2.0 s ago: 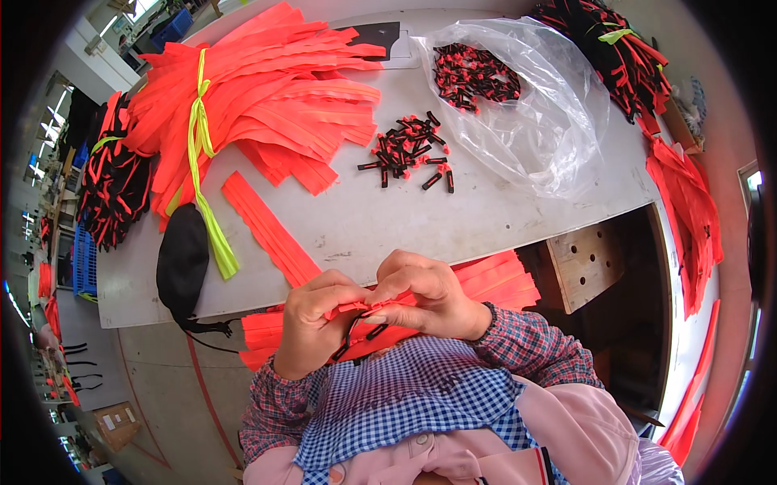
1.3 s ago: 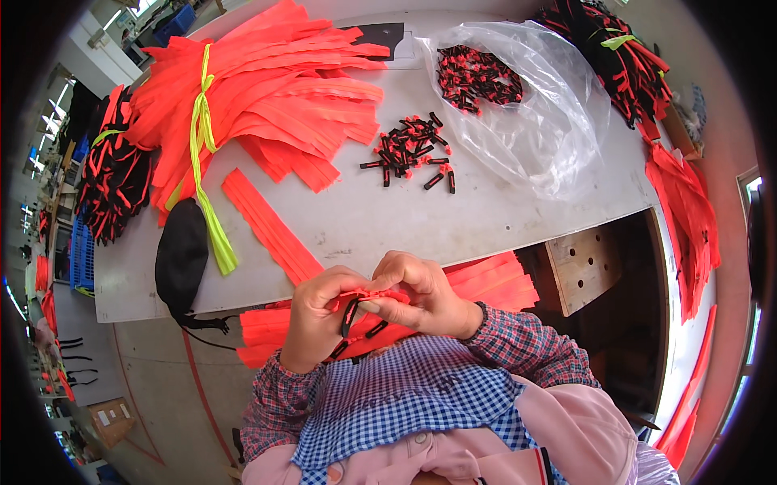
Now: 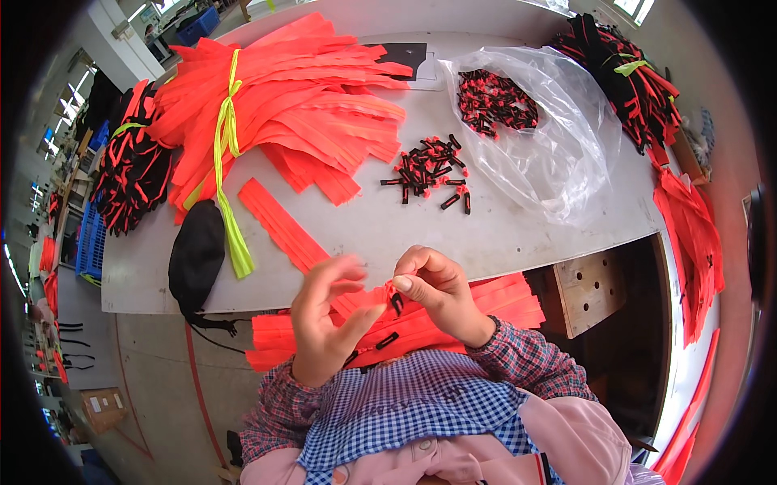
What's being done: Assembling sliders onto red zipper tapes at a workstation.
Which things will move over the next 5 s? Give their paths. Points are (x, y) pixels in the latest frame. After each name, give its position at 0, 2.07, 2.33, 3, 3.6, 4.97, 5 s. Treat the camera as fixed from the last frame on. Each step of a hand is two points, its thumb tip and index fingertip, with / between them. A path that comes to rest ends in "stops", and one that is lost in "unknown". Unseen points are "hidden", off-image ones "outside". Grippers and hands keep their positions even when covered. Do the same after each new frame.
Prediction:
red zipper tape: (311, 258) (302, 276) (398, 288) (360, 281) (385, 322) (392, 313) (391, 314)
zipper slider with black pull tab: (396, 301) (370, 313) (397, 336) (402, 297) (369, 313) (377, 308) (378, 309)
zipper slider with black pull tab: (467, 201) (467, 201) (467, 201) (467, 201) (467, 201) (455, 206) (460, 220)
left hand: (379, 301)/(361, 280) (371, 273)/(367, 274) (404, 318)/(402, 297) (207, 265)/(206, 257) (359, 290)/(360, 268) (347, 281)/(349, 267) (349, 279)/(352, 265)
right hand: (400, 282)/(399, 284) (371, 271)/(369, 275) (484, 151)/(466, 162) (550, 243)/(550, 245) (374, 287)/(368, 276) (462, 191)/(457, 193) (457, 198)/(452, 199)

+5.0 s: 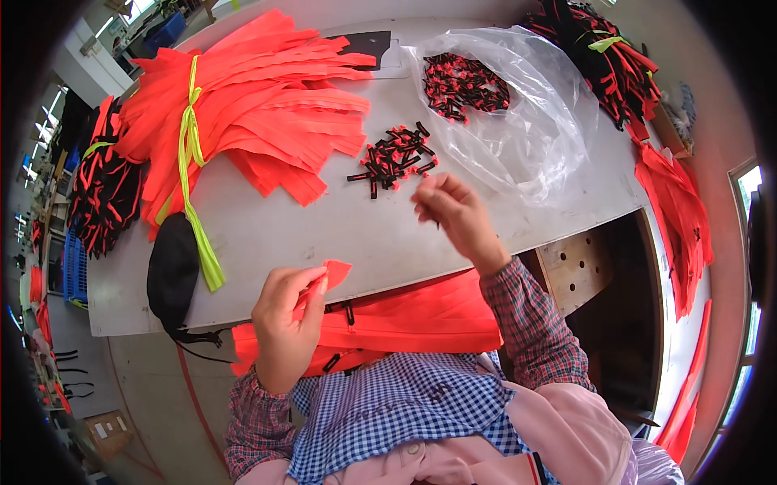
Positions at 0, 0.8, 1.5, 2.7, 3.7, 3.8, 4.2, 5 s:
red zipper tape: (364, 318) (359, 322) (360, 324) (356, 327) (342, 337) (342, 339) (340, 342) (340, 333)
zipper slider with black pull tab: (431, 212) (351, 279) (371, 288) (338, 326) (338, 315) (337, 319) (339, 323) (346, 326)
left hand: (318, 285)/(318, 270) (328, 292)/(331, 273) (335, 295)/(335, 280) (329, 309)/(339, 281) (325, 324)/(325, 310) (327, 326)/(329, 311) (330, 328)/(334, 314) (338, 314)/(334, 304)
right hand: (428, 189)/(422, 190) (357, 286)/(342, 258) (358, 293)/(350, 272) (342, 301)/(345, 308) (340, 334)/(334, 311) (342, 333)/(335, 314) (346, 338)/(337, 321) (343, 320)/(341, 310)

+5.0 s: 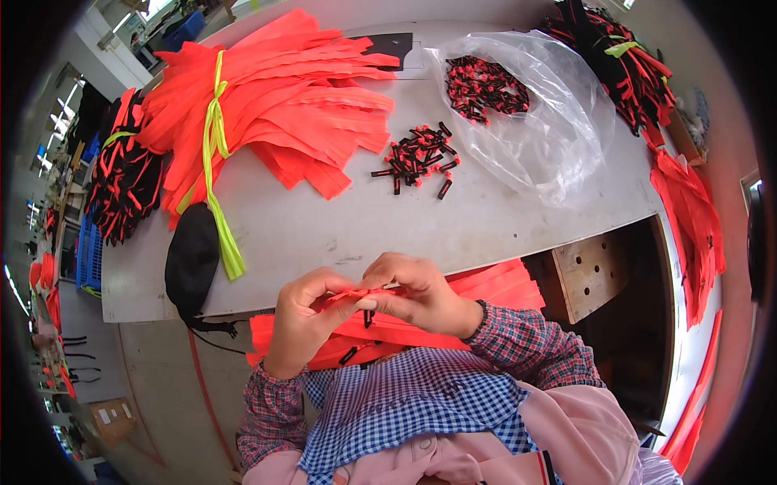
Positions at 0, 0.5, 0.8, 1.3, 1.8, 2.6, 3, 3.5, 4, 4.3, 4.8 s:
red zipper tape: (362, 323) (364, 283) (377, 218) (411, 318) (399, 331) stops
red zipper tape: hidden hidden hidden hidden hidden (270, 141) (239, 162) (275, 233) (290, 281) (298, 285) (306, 274)
zipper slider with black pull tab: (368, 315) (357, 300) (351, 291) (358, 345) (369, 348) stops
left hand: (362, 302)/(358, 292) (375, 295)/(372, 282) (328, 281)/(323, 273) (341, 352)/(347, 317) (356, 336)/(364, 318) (248, 110)/(247, 110) (223, 167)/(205, 133) (339, 298)/(327, 262) (345, 296)/(340, 271) (351, 296)/(345, 285) (359, 297)/(360, 285)
right hand: (367, 307)/(365, 298) (413, 200)/(407, 209) (620, 35)/(591, 20) (576, 252)/(576, 253) (481, 326)/(480, 292) (465, 282)/(461, 264) (336, 216)/(320, 211) (343, 256)/(340, 253) (354, 283)/(350, 279) (355, 295)/(361, 298) (414, 214)/(418, 219)

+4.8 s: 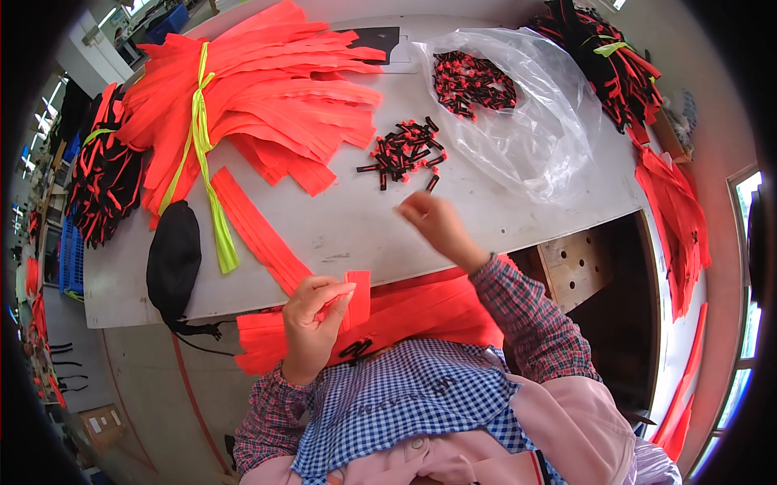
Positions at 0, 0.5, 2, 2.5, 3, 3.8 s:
red zipper tape: (293, 275) (291, 270) (289, 260) (303, 261) (295, 261) (309, 273)
zipper slider with black pull tab: (432, 182) (436, 199) (354, 299) (361, 305) (364, 304) (358, 309)
left hand: (348, 298)/(349, 285) (352, 289)/(345, 278) (333, 278)/(335, 252) (345, 285)/(353, 261) (343, 286)/(350, 259) (353, 312)/(354, 298)
right hand: (402, 211)/(404, 215) (431, 181)/(432, 184) (364, 279)/(359, 278) (361, 273)/(362, 276) (360, 280)/(355, 280) (364, 321)/(360, 303)

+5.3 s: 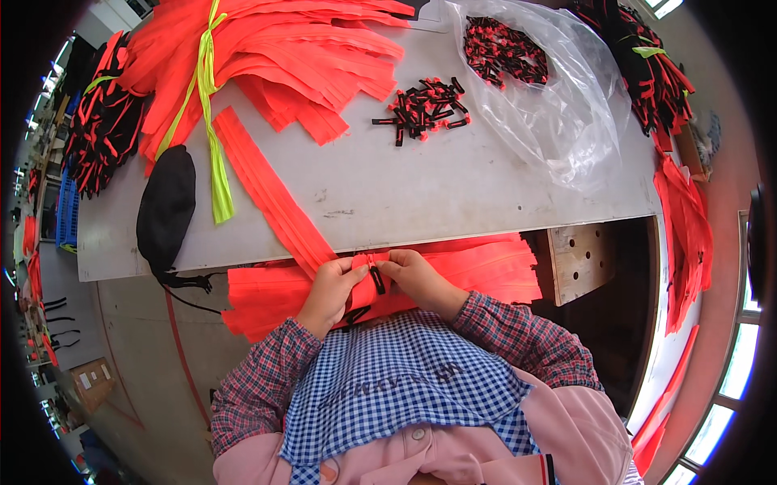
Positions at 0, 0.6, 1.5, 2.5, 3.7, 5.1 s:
red zipper tape: (313, 255) (312, 260) (313, 265) (317, 244) (378, 297) (396, 291)
zipper slider with black pull tab: (376, 278) (376, 268) (379, 270) (387, 291) (407, 319) (419, 307)
left hand: (364, 266)/(374, 263) (366, 257)/(375, 253) (369, 257)/(378, 254) (378, 268)/(380, 257) (291, 235)/(286, 198) (340, 248)/(341, 232)
right hand: (377, 259)/(376, 272) (379, 254)/(371, 257) (381, 255)/(374, 256) (388, 253)/(384, 255) (433, 250)/(430, 215) (418, 136)/(432, 136)

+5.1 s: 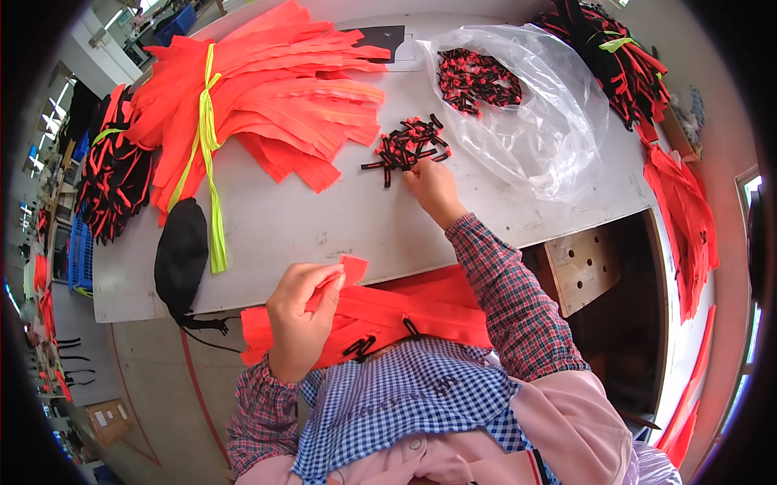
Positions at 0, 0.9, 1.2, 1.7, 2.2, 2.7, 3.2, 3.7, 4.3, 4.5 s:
red zipper tape: (388, 315) (375, 324) (373, 325) (375, 326) (377, 322) (378, 324) (374, 331) stops
zipper slider with black pull tab: (413, 169) (379, 284) (382, 275) (341, 305) (341, 311) (346, 306) (346, 313) (350, 313) (354, 314) (357, 315)
left hand: (337, 281)/(336, 268) (347, 282)/(348, 267) (345, 284)/(346, 266) (334, 282)/(329, 248) (341, 289)/(345, 258) (340, 297)/(337, 268) (347, 318)/(347, 303) (352, 318)/(354, 305) (359, 320)/(357, 306) (361, 319)/(359, 305)
right hand: (405, 175)/(419, 173) (362, 280)/(355, 260) (358, 285)/(355, 266) (358, 291)/(349, 279) (360, 290)/(360, 290) (356, 295)/(346, 280) (355, 326)/(348, 306) (359, 329)/(351, 308) (367, 329)/(360, 312) (367, 329)/(362, 312)

